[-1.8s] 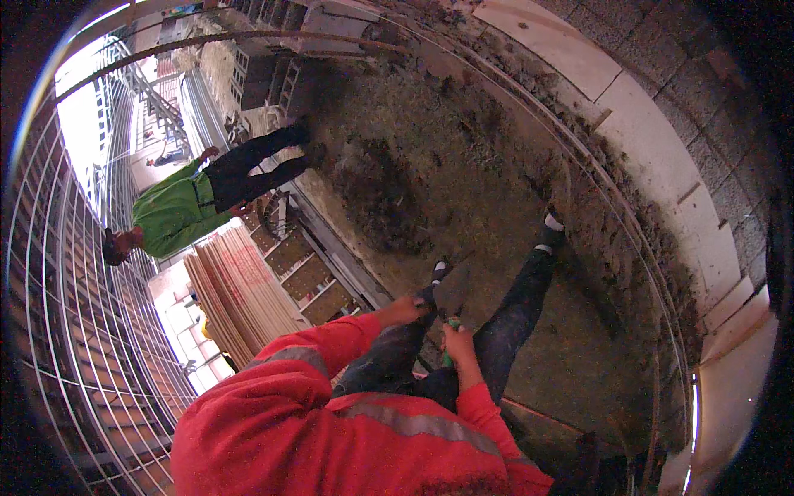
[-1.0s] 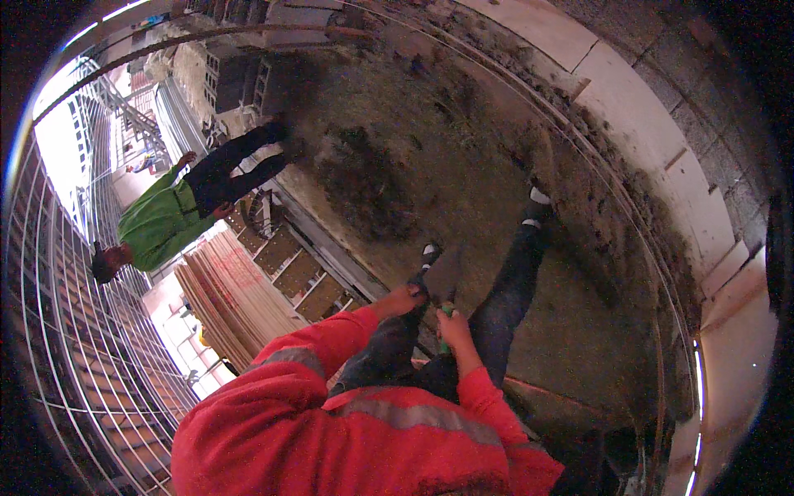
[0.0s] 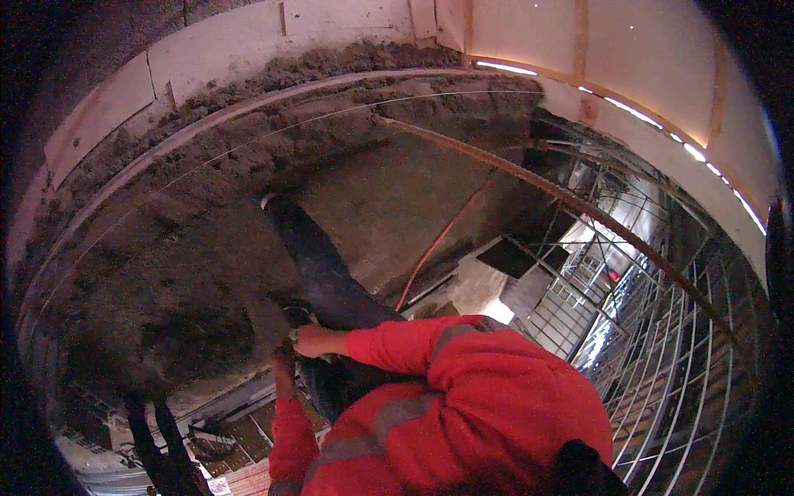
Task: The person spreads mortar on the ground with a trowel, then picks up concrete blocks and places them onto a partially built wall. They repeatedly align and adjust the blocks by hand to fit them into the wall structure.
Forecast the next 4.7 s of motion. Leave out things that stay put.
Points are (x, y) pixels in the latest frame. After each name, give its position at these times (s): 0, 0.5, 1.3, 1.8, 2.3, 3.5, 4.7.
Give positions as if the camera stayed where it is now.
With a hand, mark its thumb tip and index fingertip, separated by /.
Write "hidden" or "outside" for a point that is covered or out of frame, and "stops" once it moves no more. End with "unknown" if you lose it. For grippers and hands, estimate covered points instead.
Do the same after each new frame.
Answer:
trowel with green handle: (275, 327) (277, 330) (278, 329) (285, 325) (259, 319) (251, 278) (218, 313)
left hand: (292, 342)/(291, 339) (286, 347)/(286, 345) (289, 346)/(285, 342) (299, 338)/(297, 337) (307, 343)/(309, 340) (315, 356)/(315, 347) (307, 355)/(305, 345)
right hand: (297, 350)/(307, 349) (293, 350)/(307, 347) (302, 346)/(309, 342) (310, 350)/(308, 330) (279, 325)/(278, 315) (266, 280)/(265, 275) (230, 313)/(237, 298)

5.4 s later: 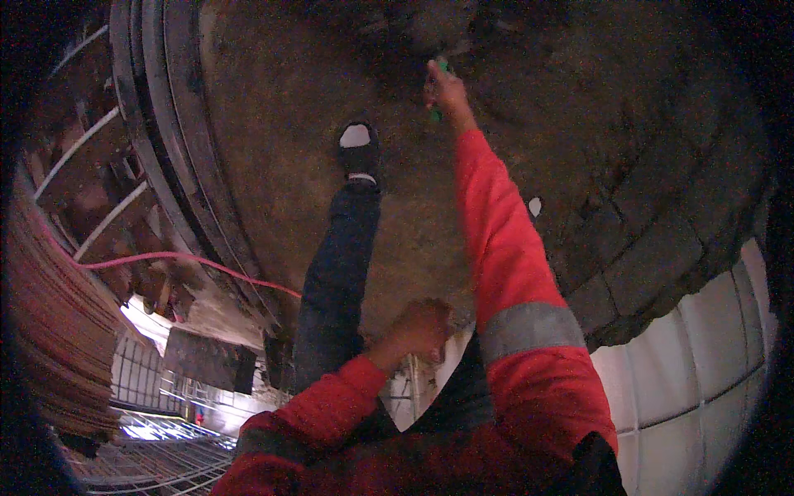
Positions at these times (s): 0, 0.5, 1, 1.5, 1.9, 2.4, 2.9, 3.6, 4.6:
trowel with green handle: (440, 40) (564, 195) (646, 330) (672, 315) (648, 299) (668, 311) (649, 344) (680, 255) (612, 310)
left hand: (447, 326)/(443, 315) (399, 287)/(396, 275) (439, 319)/(433, 305) (517, 329)/(512, 323) (539, 331)/(532, 325) (558, 292)/(550, 287) (576, 248)/(566, 236) (586, 236)/(580, 226) (528, 275)/(519, 265)
right hand: (424, 71)/(428, 80) (531, 239)/(517, 243) (620, 347)/(611, 351) (659, 325)/(653, 321) (623, 310)/(628, 305) (644, 325)/(650, 318) (623, 349)/(619, 340) (671, 260)/(649, 258) (592, 313)/(583, 311)

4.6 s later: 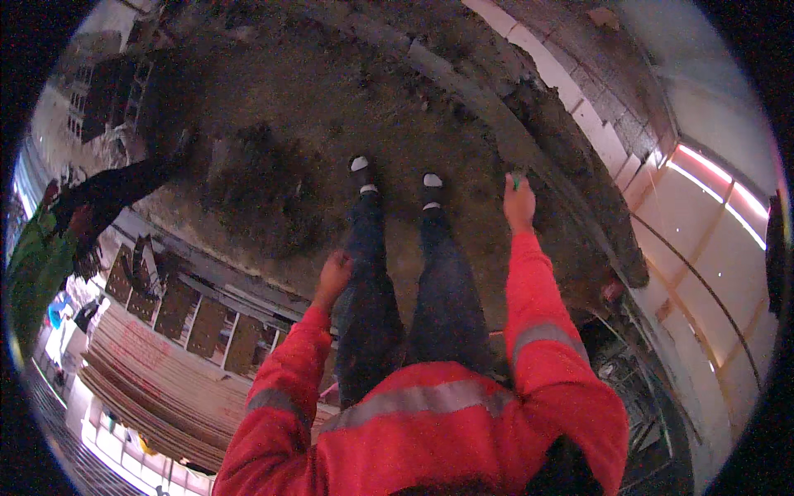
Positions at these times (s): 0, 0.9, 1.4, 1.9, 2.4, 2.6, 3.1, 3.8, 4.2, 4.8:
trowel with green handle: (516, 149) (468, 89) (319, 207) (245, 250) stops
left hand: (348, 263)/(348, 261) (373, 293)/(372, 290) (342, 315)/(340, 310) (313, 333)/(304, 324) (231, 291)/(232, 278) (91, 175)/(91, 169) unknown
right hand: (509, 175)/(518, 177) (480, 124)/(493, 121) (335, 219)/(349, 207) (335, 267)/(333, 237) (546, 130)/(548, 126) (552, 116)/(559, 111) (500, 107)/(495, 97) (214, 182)/(202, 130) (580, 190)/(589, 190) (548, 261)/(550, 267)

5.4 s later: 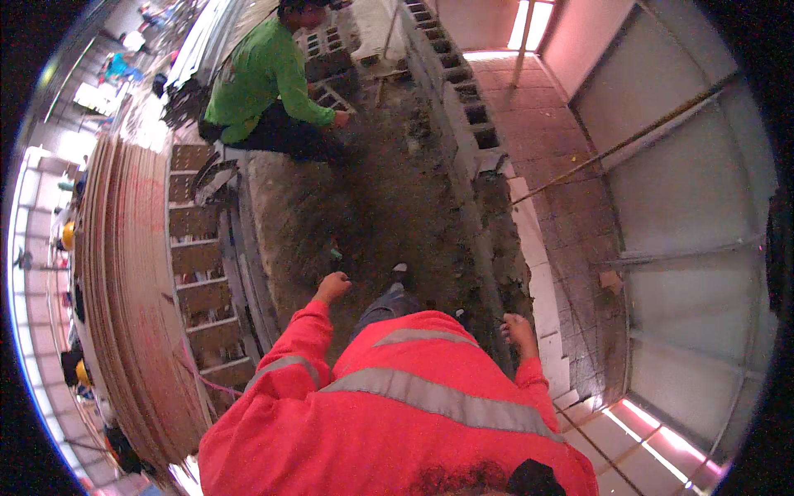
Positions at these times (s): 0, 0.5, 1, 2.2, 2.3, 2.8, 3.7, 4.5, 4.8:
gray three-hole concrete block: (328, 99) (328, 99) (343, 125) (382, 215) (394, 226) (484, 271) (578, 152) (559, 134) (600, 146)
left hand: (347, 284)/(344, 279) (320, 273)/(323, 279) (294, 183)/(320, 177) (317, 199)/(331, 200) (325, 201)/(339, 203) (411, 197)/(428, 201) (516, 34)/(548, 63) (510, 34)/(540, 60) (532, 26)/(563, 49)
right hand: (505, 315)/(503, 318) (435, 226)/(439, 230) (359, 59)/(372, 53) (455, 226)/(461, 230) (462, 247)/(468, 250) (549, 318)/(555, 321) (669, 348)/(681, 351) (645, 347)/(659, 362) (678, 330)/(691, 342)

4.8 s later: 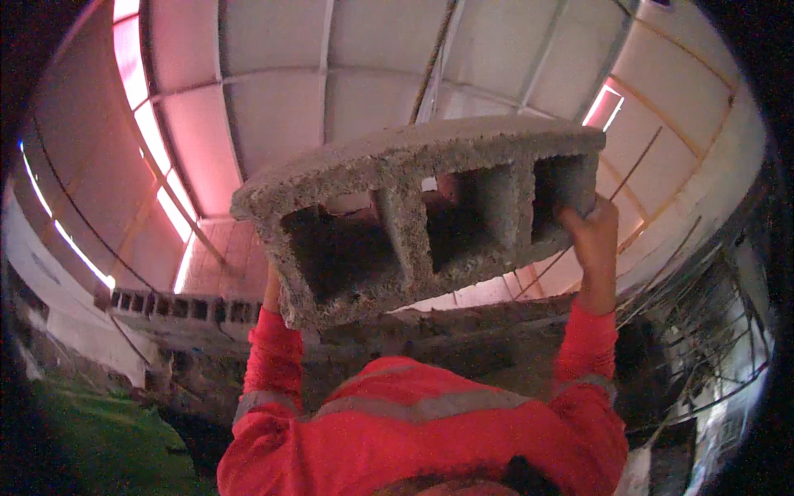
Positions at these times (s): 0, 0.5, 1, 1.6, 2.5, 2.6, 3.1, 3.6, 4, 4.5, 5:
gray three-hole concrete block: (447, 213) outside (472, 63) (385, 282) (375, 303) (374, 304) (372, 299) (381, 245) (398, 68) outside (596, 7)
left hand: (296, 199)/(318, 187) outside (315, 20)/(330, 9) (320, 294)/(326, 295) (311, 326)/(320, 319) (314, 328)/(321, 320) (312, 322)/(319, 316) (299, 289)/(310, 280) (284, 143)/(291, 127) outside outside
right hand: (566, 207)/(568, 196) (657, 22)/(651, 20) (565, 53)/(558, 60) (454, 275)/(459, 279) (432, 306)/(435, 304) (430, 305)/(433, 304) (430, 298)/(435, 298) (467, 238)/(469, 235) (568, 55)/(559, 69) (690, 23)/(676, 22) (690, 24)/(676, 21)

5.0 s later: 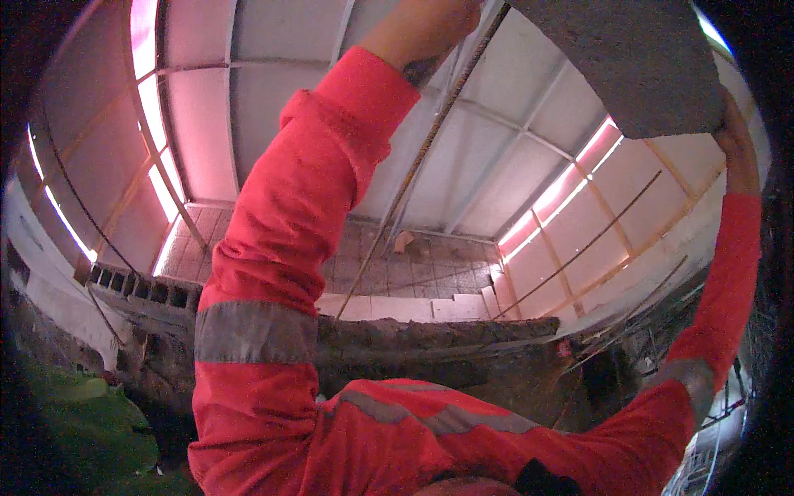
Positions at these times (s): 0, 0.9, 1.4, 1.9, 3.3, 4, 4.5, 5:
gray three-hole concrete block: (627, 60) (585, 21) (624, 44) (614, 30) (375, 294) (364, 319) stops
right hand: (712, 85)/(698, 78) (682, 39)/(667, 41) (697, 79)/(687, 78) (674, 60)/(663, 58) (447, 286)/(447, 294) (416, 321)/(423, 324) (415, 325)/(421, 325) (411, 321)/(413, 321)

